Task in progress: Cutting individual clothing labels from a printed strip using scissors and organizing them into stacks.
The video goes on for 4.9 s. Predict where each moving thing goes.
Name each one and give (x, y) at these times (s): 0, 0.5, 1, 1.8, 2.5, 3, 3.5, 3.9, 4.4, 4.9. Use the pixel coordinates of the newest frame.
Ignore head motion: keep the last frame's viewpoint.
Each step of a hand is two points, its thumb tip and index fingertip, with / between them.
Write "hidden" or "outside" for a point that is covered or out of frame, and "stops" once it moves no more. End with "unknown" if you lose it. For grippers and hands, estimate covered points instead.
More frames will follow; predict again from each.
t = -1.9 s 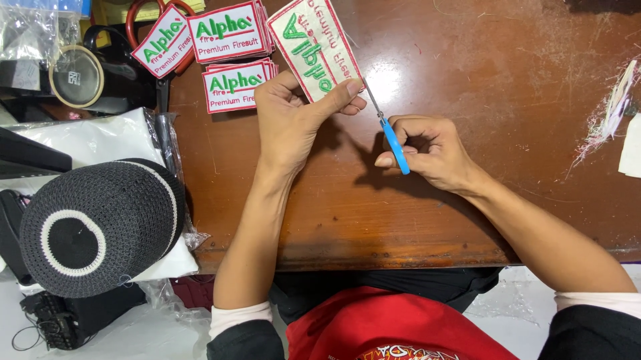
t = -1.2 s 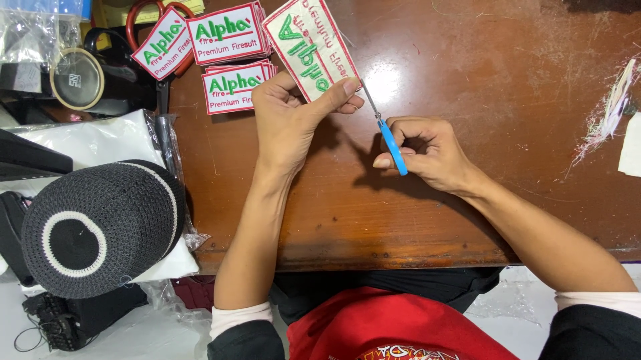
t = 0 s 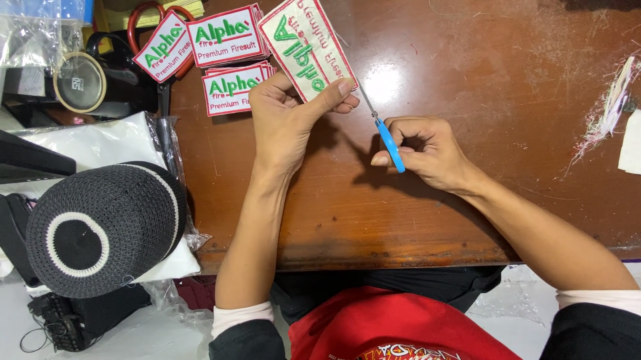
embroidered Alpha label: (306, 51) (308, 51) (309, 51) (313, 53) (315, 53) (320, 53) (322, 52) (321, 48) (312, 37) (312, 40)
blue-handled scissors: (382, 127) (381, 127) (382, 127) (383, 128) (382, 126) (383, 125) (385, 124) (389, 121) (397, 118) (397, 119)
left hand: (350, 86)/(342, 80) (349, 88)/(342, 81) (353, 87)/(345, 80) (355, 90)/(347, 83) (355, 89)/(349, 83) (361, 92)/(353, 85) (367, 90)/(347, 82) (363, 87)/(348, 78) (336, 88)/(339, 78) (333, 95)/(336, 82)

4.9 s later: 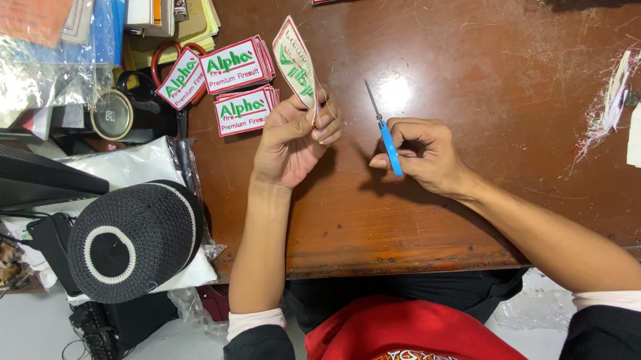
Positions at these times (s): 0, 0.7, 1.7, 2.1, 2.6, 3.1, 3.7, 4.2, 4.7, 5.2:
embroidered Alpha label: (296, 66) (310, 82) (314, 87) (309, 94) (313, 94) (317, 97) (321, 99) (321, 102) (327, 105) (331, 109)
blue-handled scissors: (385, 129) (373, 140) (371, 135) (371, 141) (370, 140) (371, 135) (372, 134) (371, 139) (374, 133) (375, 133)
left hand: (318, 111)/(322, 100) (335, 99)/(318, 87) (342, 104)/(322, 87) (335, 95)/(318, 86) (335, 95)/(321, 91) (345, 98)/(329, 90) (349, 103)/(332, 92) (339, 96)/(331, 99) (346, 95)/(339, 100) (351, 101)/(344, 105)
right hand: (368, 159)/(396, 165) (361, 173)/(391, 173) (358, 168)/(391, 171) (358, 175)/(387, 175) (360, 174)/(388, 174) (359, 167)/(388, 171) (360, 167)/(389, 171) (358, 173)/(386, 175) (359, 164)/(386, 169) (358, 165)/(386, 170)

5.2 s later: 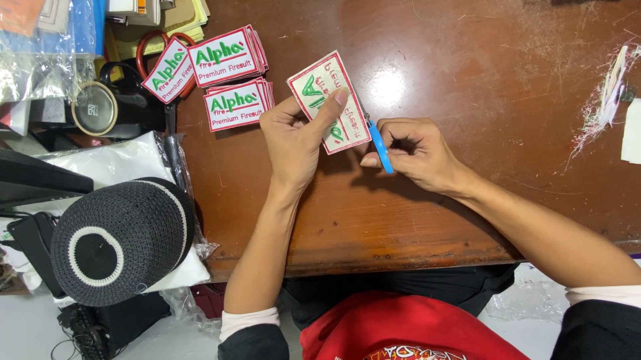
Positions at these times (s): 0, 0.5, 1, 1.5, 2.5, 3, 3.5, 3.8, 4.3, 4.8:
embroidered Alpha label: (329, 103) (326, 101) (328, 102) (331, 103) (329, 103) (336, 107) (327, 112) (329, 113) (333, 115) (338, 117)
left hand: (350, 94)/(342, 99) (346, 92)/(338, 97) (350, 93)/(342, 100) (352, 94)/(345, 99) (351, 93)/(343, 98) (357, 102)/(347, 102) (340, 90)/(330, 90) (335, 92)/(323, 89) (340, 93)/(329, 92) (347, 97)/(336, 96)

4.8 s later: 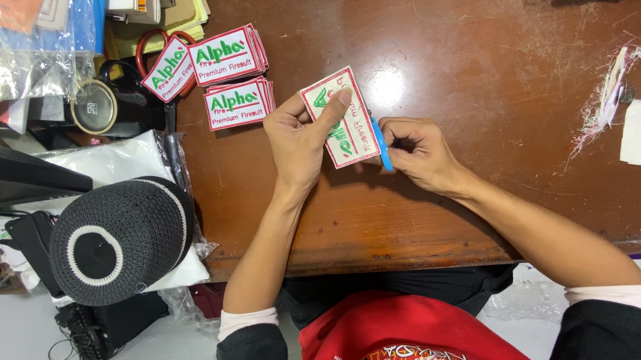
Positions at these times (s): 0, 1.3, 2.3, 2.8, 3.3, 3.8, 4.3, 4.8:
embroidered Alpha label: (340, 117) (345, 122) (349, 123) (334, 109) (338, 74) (341, 70) (338, 71) (345, 74)
blue-handled scissors: (376, 125) (378, 123) (379, 121) (386, 99) (402, 83) (400, 85) (410, 78) (420, 70)
left hand: (349, 97)/(337, 95) (355, 98)/(345, 100) (360, 100)/(351, 102) (339, 89)/(331, 86) (346, 97)/(354, 102) (326, 113)/(347, 104) (345, 102)/(353, 111) (348, 102)/(358, 112)
right hand: (359, 157)/(379, 166) (361, 156)/(384, 164) (363, 152)/(385, 163) (377, 115)/(390, 141) (383, 114)/(394, 123) (384, 120)/(398, 115) (384, 109)/(403, 108) (390, 103)/(409, 108)

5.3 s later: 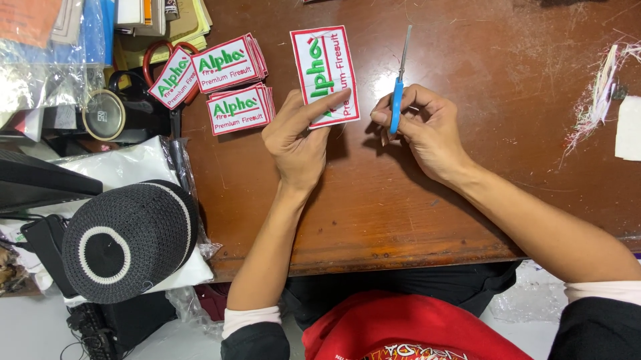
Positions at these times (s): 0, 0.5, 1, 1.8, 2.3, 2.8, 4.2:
embroidered Alpha label: (325, 77) (341, 102) (338, 103) (315, 91) (292, 86) (305, 92) (305, 94)
blue-handled scissors: (399, 83) (408, 74) (422, 67) (389, 90) (362, 134) (367, 130) (367, 132)
left hand: (340, 106)/(342, 95) (341, 95)/(331, 106) (353, 114)/(340, 83) (351, 90)/(341, 92) (334, 89)/(315, 82) (348, 98)/(322, 84) (349, 103)/(325, 83)
right hand: (373, 113)/(393, 115) (382, 101)/(397, 110) (389, 95)/(411, 104) (369, 123)/(387, 128) (352, 168)/(363, 167) (362, 161)/(372, 157) (357, 164)/(371, 161)

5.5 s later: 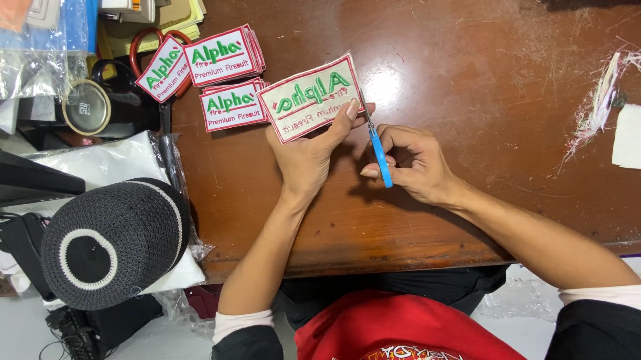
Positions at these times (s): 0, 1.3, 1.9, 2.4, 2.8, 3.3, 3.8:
embroidered Alpha label: (311, 98) (314, 103) (313, 103) (315, 107) (315, 108) (314, 113) (319, 117)
left hand: (356, 110)/(333, 89) (363, 113)/(342, 91) (358, 109)/(338, 92) (362, 112)/(337, 94) (363, 112)/(336, 93) (362, 109)/(337, 98) (371, 113)/(350, 111)

